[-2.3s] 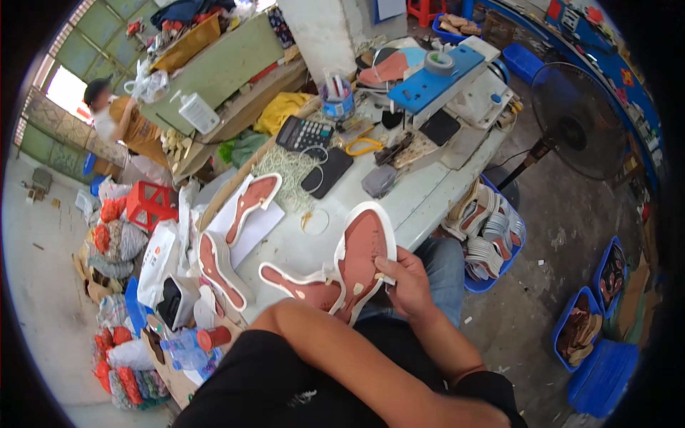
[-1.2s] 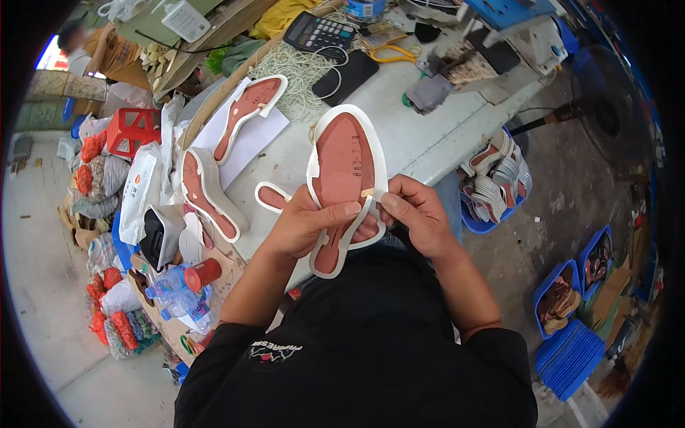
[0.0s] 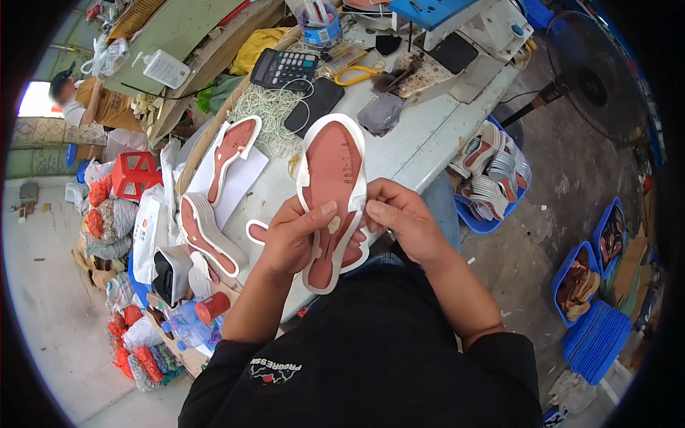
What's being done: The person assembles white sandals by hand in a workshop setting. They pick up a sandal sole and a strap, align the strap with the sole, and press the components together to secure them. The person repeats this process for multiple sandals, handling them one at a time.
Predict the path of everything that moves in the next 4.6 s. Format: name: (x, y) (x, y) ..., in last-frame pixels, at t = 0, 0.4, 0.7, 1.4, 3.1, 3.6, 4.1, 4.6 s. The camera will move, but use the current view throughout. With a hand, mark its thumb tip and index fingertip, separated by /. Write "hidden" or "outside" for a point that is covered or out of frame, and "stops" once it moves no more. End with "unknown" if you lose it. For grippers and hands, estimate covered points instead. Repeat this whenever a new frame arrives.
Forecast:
red insole with white edging: (331, 199) (348, 203) (354, 170) (356, 121) (371, 131) (351, 200) (353, 190) (333, 191)
left hand: (329, 204)/(350, 201) (335, 215)/(321, 207) (336, 163)/(328, 162) (340, 108)/(339, 107) (360, 118)/(366, 117) (321, 194)/(338, 181) (322, 178)/(336, 161) (285, 153)/(312, 132)
right hand: (373, 201)/(365, 208) (389, 187)/(373, 177) (402, 162)/(386, 158) (399, 124)/(390, 116) (388, 149)/(383, 175) (376, 184)/(373, 194) (377, 200)/(376, 196) (372, 228)/(354, 185)

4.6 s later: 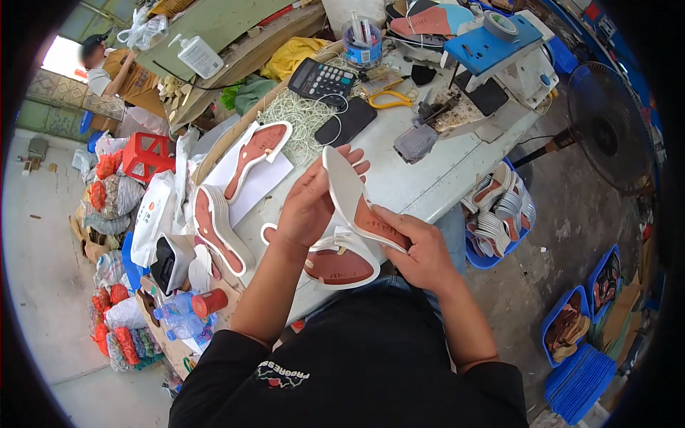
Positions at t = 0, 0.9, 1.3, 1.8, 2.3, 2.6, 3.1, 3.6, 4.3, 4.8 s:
red insole with white edging: (359, 209) (353, 204) (366, 214) (338, 216) (373, 186) stops
red insole with white edging: (324, 262) (324, 262) (324, 262) (324, 262) (324, 262) (324, 262) (329, 255) (341, 254) (361, 221) (379, 207)
left hand: (321, 165)/(347, 149) (345, 170)/(351, 157) (364, 181)/(369, 167) (321, 176)/(332, 163) (298, 268)/(312, 245) (293, 265)/(307, 243) (324, 261)/(329, 234) (343, 257)/(348, 230) (353, 228)/(366, 221) (370, 235)/(370, 225)
right hand: (388, 250)/(379, 206) (368, 234)/(380, 204) (388, 207)/(393, 207) (378, 243)/(357, 222) (398, 219)/(398, 196) (362, 247)/(369, 224) (352, 237)/(349, 231) (374, 228)/(376, 230) (384, 214)/(372, 222) (383, 242)/(398, 239)

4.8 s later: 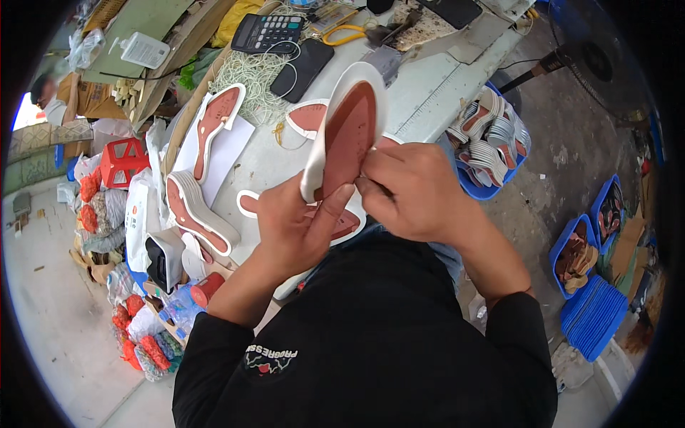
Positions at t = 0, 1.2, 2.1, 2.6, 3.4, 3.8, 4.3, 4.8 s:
red insole with white edging: (342, 150) (362, 87) (331, 103) (378, 112) (337, 155) (319, 155) (340, 123) (340, 123)
red insole with white edging: (340, 224) (340, 224) (340, 224) (340, 224) (340, 224) (340, 224) (340, 224) (305, 212)
left hand: (340, 185)/(340, 173) (337, 75)/(340, 67) (304, 100)/(314, 96) (364, 107)/(370, 103) (333, 163)/(335, 151) (322, 204)/(316, 173) (278, 231)/(290, 207) (293, 215)/(292, 191)
right hand: (358, 190)/(376, 184) (413, 94)/(398, 96) (368, 59)/(395, 77) (395, 95)/(396, 113) (354, 133)/(345, 131) (359, 192)/(356, 132) (347, 186)/(350, 152) (338, 179)/(330, 187)

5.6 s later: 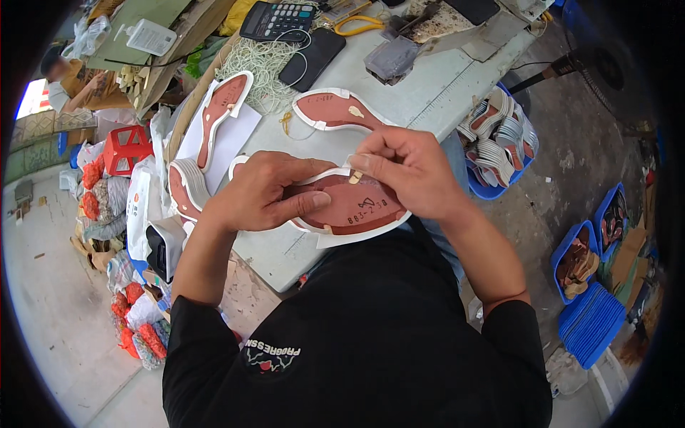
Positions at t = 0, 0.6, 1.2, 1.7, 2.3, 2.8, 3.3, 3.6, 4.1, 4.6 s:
red insole with white edging: (332, 200) (340, 166) (355, 143) (362, 154) (357, 60) (337, 78) (378, 103) (388, 90) (336, 123) (354, 112)
left hand: (325, 202)/(331, 170) (337, 181)/(349, 171) (355, 183)/(358, 162) (336, 161)/(348, 158) (336, 47)/(331, 48) (307, 70)/(314, 72) (359, 101)/(368, 94) (376, 80)/(383, 78) (339, 153)/(331, 135) (284, 218)/(292, 193)
right hand: (358, 166)/(355, 166) (368, 148)/(355, 139) (382, 191)/(397, 189) (413, 129)/(403, 138) (406, 58)/(406, 69) (380, 49)/(411, 75) (405, 59)/(411, 84) (419, 86)/(396, 115) (366, 172)/(380, 120) (355, 176)/(360, 135)

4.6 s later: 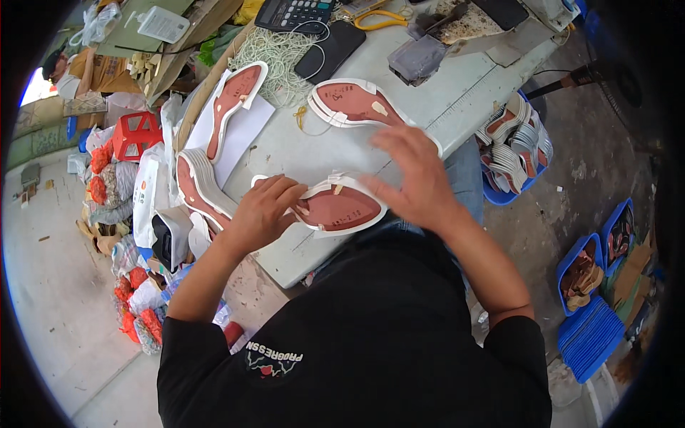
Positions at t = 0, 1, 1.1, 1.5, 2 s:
red insole with white edging: (326, 207) (326, 215) (332, 222) (333, 221) (333, 215)
left hand: (294, 215)/(304, 190) (316, 215)/(319, 184) (321, 220)/(333, 188) (320, 224)/(334, 190) (322, 217)/(336, 179)
right hand: (370, 177)/(378, 135) (369, 192)/(360, 167) (378, 194)/(366, 177) (385, 200)/(382, 189) (370, 211)/(361, 169)

